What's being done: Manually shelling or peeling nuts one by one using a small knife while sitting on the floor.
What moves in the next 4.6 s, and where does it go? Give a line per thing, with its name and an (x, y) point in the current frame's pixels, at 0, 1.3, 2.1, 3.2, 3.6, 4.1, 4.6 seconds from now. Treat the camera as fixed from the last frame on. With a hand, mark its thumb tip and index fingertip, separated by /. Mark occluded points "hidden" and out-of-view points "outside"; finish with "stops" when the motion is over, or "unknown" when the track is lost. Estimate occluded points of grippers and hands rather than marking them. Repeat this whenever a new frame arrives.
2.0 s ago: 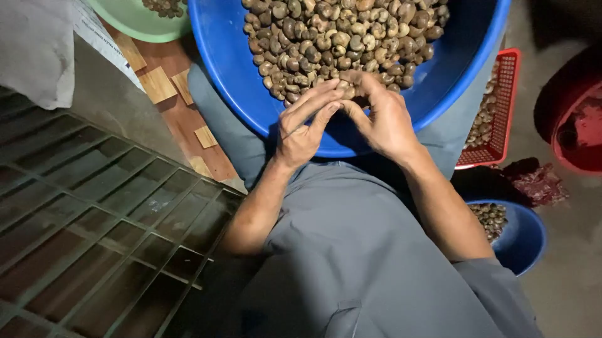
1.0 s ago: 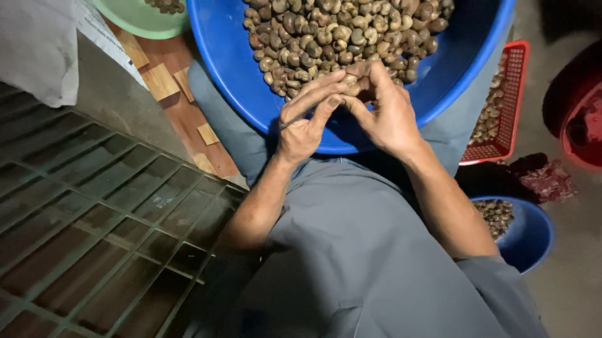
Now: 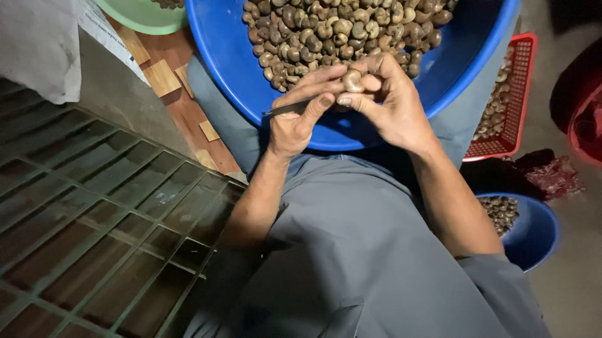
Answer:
small dark knife: (295, 107) (301, 105) (298, 108) (303, 96) (301, 94) (301, 94) (290, 103)
left hand: (333, 100)/(341, 85) (339, 100)/(344, 85) (336, 101)/(342, 87) (326, 86)/(331, 76) (321, 86)/(331, 70) (320, 86)/(330, 69) (315, 91)/(326, 74)
right hand: (344, 98)/(355, 71) (349, 94)/(353, 67) (366, 86)/(356, 58) (480, 208)/(484, 203) (532, 93)/(537, 83) (381, 44)/(380, 29) (352, 76)/(344, 55)

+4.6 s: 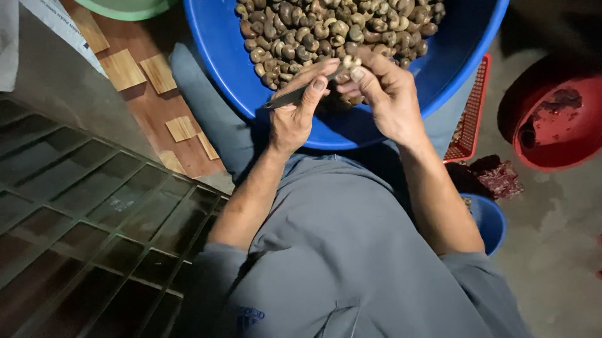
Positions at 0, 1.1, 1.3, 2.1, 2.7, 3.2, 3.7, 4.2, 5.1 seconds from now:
small dark knife: (295, 95) (302, 106) (297, 105) (305, 104) (308, 106) (301, 105) (305, 109) stops
left hand: (323, 84)/(333, 69) (336, 95)/(342, 81) (329, 93)/(337, 79) (338, 93)/(344, 77) stops
right hand: (357, 73)/(349, 53) (350, 89)/(357, 70) (350, 88)/(355, 70) (350, 89)/(355, 66) (360, 80)/(357, 70) (361, 83)/(361, 56) (354, 89)/(356, 64) (351, 91)/(358, 63) (347, 90)/(350, 64)

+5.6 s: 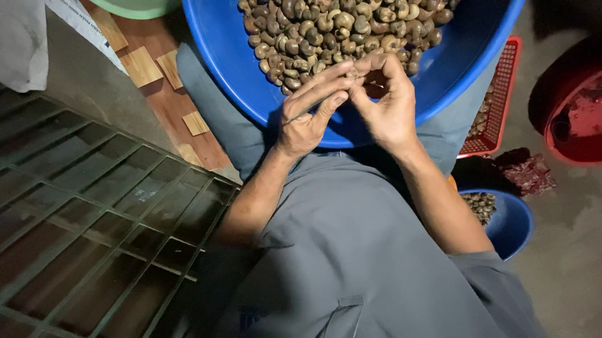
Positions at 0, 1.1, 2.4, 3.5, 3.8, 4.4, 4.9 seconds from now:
small dark knife: (307, 111) (299, 100) (307, 87) (306, 85) (303, 86) (306, 90) (306, 98)
left hand: (346, 98)/(352, 83) (329, 91)/(337, 71) (332, 76)/(344, 62) (328, 75)/(341, 63) (324, 74)/(337, 60) (332, 79)/(340, 65) (338, 84)/(346, 68)
right hand: (349, 85)/(358, 68) (359, 87)/(365, 64) (422, 44)/(425, 20) (364, 70)/(369, 62) (353, 80)/(355, 72) (362, 74)/(361, 54) (344, 83)/(348, 61)

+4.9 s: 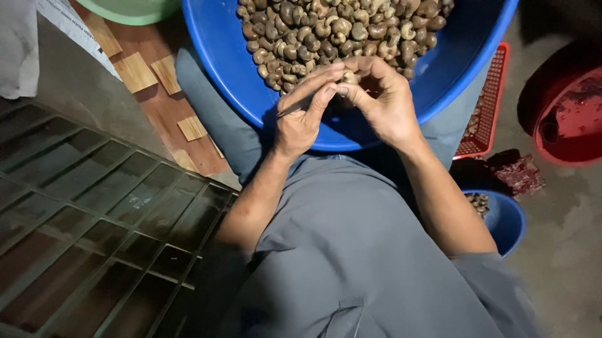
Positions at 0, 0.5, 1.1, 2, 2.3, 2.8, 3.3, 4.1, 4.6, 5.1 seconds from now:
left hand: (333, 90)/(340, 74) (333, 93)/(343, 80) (339, 97)/(346, 86) (334, 93)/(339, 80) stops
right hand: (339, 89)/(343, 68) (343, 90)/(345, 62) (342, 92)/(353, 76) (350, 90)/(348, 69) (352, 85)/(345, 69) (354, 80)/(340, 64) (352, 85)/(340, 64) (357, 83)/(346, 57) stops

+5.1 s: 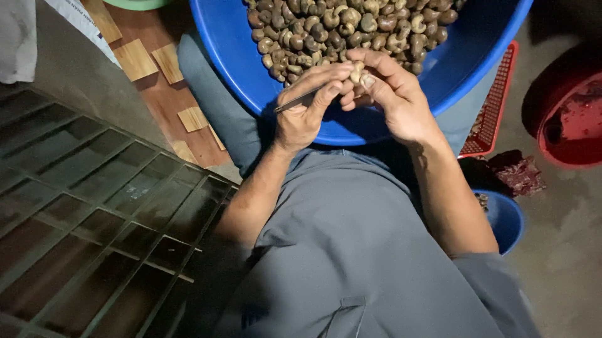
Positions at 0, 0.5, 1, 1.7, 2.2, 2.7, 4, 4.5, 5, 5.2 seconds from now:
small dark knife: (303, 99) (302, 100) (304, 83) (323, 84) (317, 86) (303, 84) (310, 96) (306, 97) stops
pale cashew nut: (357, 72) (354, 71) (518, 95) hidden hidden hidden hidden hidden hidden hidden
left hand: (338, 90)/(344, 73) (338, 90)/(344, 82) (323, 72)/(331, 61) (341, 74)/(342, 65) (337, 77)/(335, 69) (320, 67)/(326, 61) (336, 86)/(347, 69) (340, 84)/(350, 70) (333, 84)/(341, 65) (341, 89)/(347, 72)
right hand: (364, 78)/(350, 53) (357, 82)/(347, 59) (509, 96)/(527, 79) (467, 219)/(477, 220) (538, 129)/(549, 115) (369, 140)/(357, 131) (366, 76)/(367, 54) (359, 81)/(357, 53) (365, 78)/(352, 58) (366, 78)/(353, 55)

